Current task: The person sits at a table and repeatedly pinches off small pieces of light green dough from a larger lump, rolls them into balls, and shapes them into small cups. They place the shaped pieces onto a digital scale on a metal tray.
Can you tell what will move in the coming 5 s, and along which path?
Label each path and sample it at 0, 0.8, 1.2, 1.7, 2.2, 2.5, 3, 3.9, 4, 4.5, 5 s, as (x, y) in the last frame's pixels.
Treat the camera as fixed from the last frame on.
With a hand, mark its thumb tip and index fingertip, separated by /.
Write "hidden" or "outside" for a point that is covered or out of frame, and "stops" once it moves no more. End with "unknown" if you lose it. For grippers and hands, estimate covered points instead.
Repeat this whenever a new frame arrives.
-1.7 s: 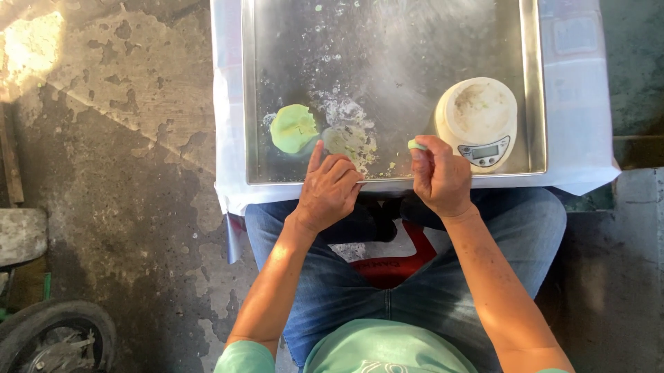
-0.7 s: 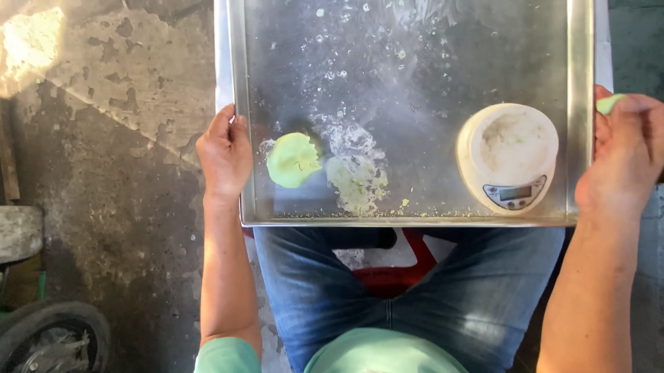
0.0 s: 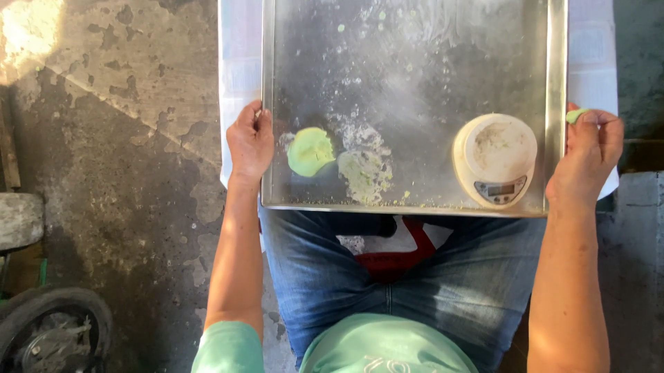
metal tray: (411, 91) (420, 102) (424, 100) (415, 97) stops
white digital scale: (495, 160) (510, 158) (520, 144) (499, 165) stops
small light green dough piece: (576, 115) (610, 110) (630, 82) (587, 113) (416, 131) (412, 131) (412, 136) (401, 160) (399, 158) (414, 155) (428, 159)
left hand: (264, 114)/(263, 105) (252, 96)/(248, 85) (241, 95)/(245, 89) (266, 114)/(253, 102) (417, 136)/(420, 121) (405, 134)/(404, 122) (406, 134)/(407, 122) (373, 124)/(399, 114) (378, 124)/(398, 111) (410, 163)/(424, 144) (423, 164)/(422, 152)
right hand: (588, 116)/(584, 118) (616, 114)/(620, 117) (618, 104)/(642, 110) (597, 117)/(599, 114) (422, 131)/(423, 124) (413, 139)/(418, 129) (407, 143)/(414, 129) (396, 166)/(406, 154) (397, 164)/(406, 153) (415, 164)/(431, 140) (425, 168)/(433, 146)

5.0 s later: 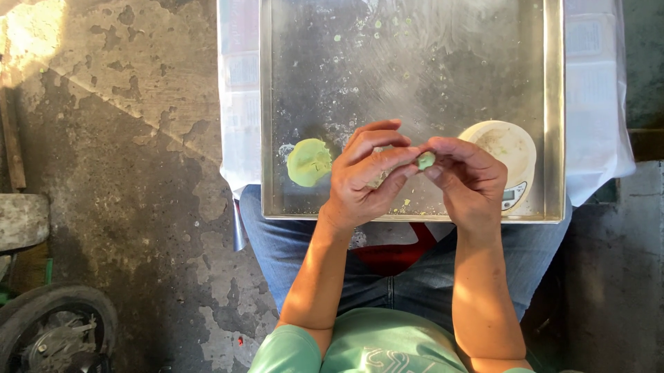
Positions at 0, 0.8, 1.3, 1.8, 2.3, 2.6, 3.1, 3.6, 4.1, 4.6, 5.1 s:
left hand: (420, 165)/(419, 153) (411, 158)/(414, 159) (405, 160)/(407, 155) (421, 159)/(418, 162) (405, 156)/(408, 156) (407, 157)/(411, 156) (416, 156)/(413, 154) (415, 156)/(416, 155) (408, 153)/(408, 153) (344, 142)/(364, 92) (340, 197)/(388, 118)
right hand: (423, 169)/(431, 146) (419, 171)/(426, 156) (438, 164)/(438, 144) (434, 161)/(433, 147) (434, 166)/(435, 151) (433, 161)/(431, 146) (427, 165)/(428, 144) (427, 164)/(427, 148) (412, 168)/(422, 148) (379, 198)/(370, 175) (401, 297)/(393, 171)

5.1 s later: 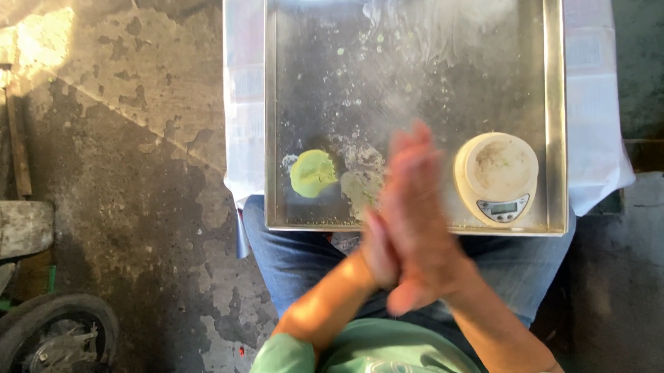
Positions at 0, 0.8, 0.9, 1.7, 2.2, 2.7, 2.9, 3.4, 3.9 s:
left hand: (342, 215)/(389, 137) (363, 207)/(393, 164) (349, 212)/(394, 154) (338, 202)/(410, 156) (349, 185)/(412, 151) (347, 185)/(417, 144) (346, 163)/(395, 122) (350, 184)/(420, 143) (351, 171)/(408, 139)
right hand: (402, 316)/(394, 192) (372, 348)/(360, 233) (401, 306)/(423, 208) (372, 328)/(358, 220) (364, 310)/(359, 217) (402, 236)/(399, 136) (380, 249)/(375, 153) (378, 253)/(385, 165) (360, 259)/(352, 174)

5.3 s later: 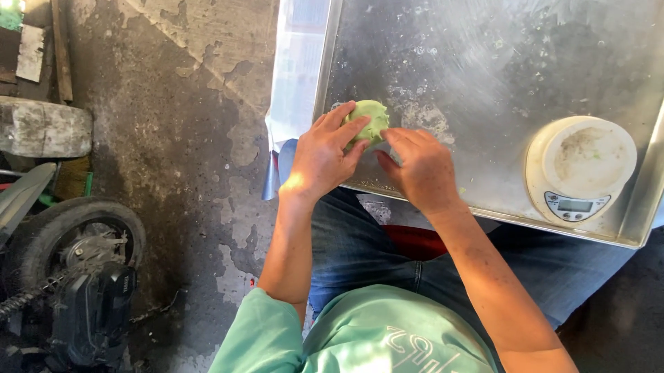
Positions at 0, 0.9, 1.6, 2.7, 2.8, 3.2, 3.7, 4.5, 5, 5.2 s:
small light green dough piece: hidden (402, 152) (578, 159) (605, 145) (605, 145) (605, 145) (605, 143) (493, 177) (477, 177) (469, 176)
left hand: (368, 141)/(368, 122) (367, 128)/(363, 123) (363, 128)/(366, 122) (367, 130)/(364, 120) (368, 129)/(364, 120) (366, 129)/(363, 120) (380, 128)/(366, 97) (499, 177)/(510, 173) (479, 170)/(487, 168) (473, 170)/(481, 166)
right hand: (372, 149)/(379, 133) (398, 154)/(403, 155) (594, 159)/(590, 161) (379, 158)/(380, 162) (382, 150)/(386, 151) (406, 160)/(411, 170) (591, 152)/(615, 148) (490, 182)/(490, 170) (481, 182)/(478, 176) (497, 182)/(483, 175)

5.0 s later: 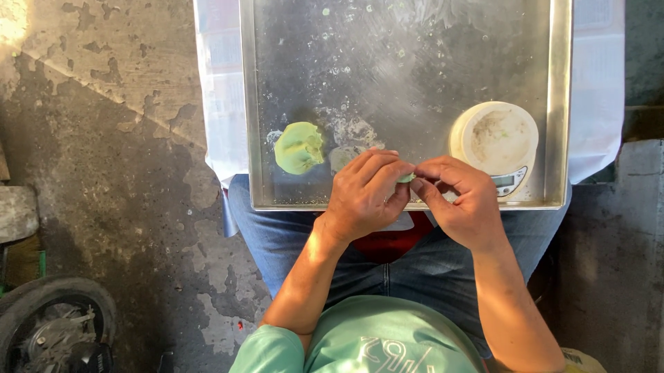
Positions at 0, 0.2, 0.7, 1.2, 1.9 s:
small light green dough piece: (407, 177) (400, 177) (378, 159) (398, 171) (406, 169)
left hand: (405, 171)/(410, 168) (400, 172)/(404, 168) (384, 161)/(386, 156) (403, 176)/(407, 157) (400, 172)/(403, 165)
right hand: (412, 180)/(409, 175) (427, 177)/(415, 173) (413, 191)/(404, 171) (427, 161)/(419, 182) (411, 168)/(414, 160)

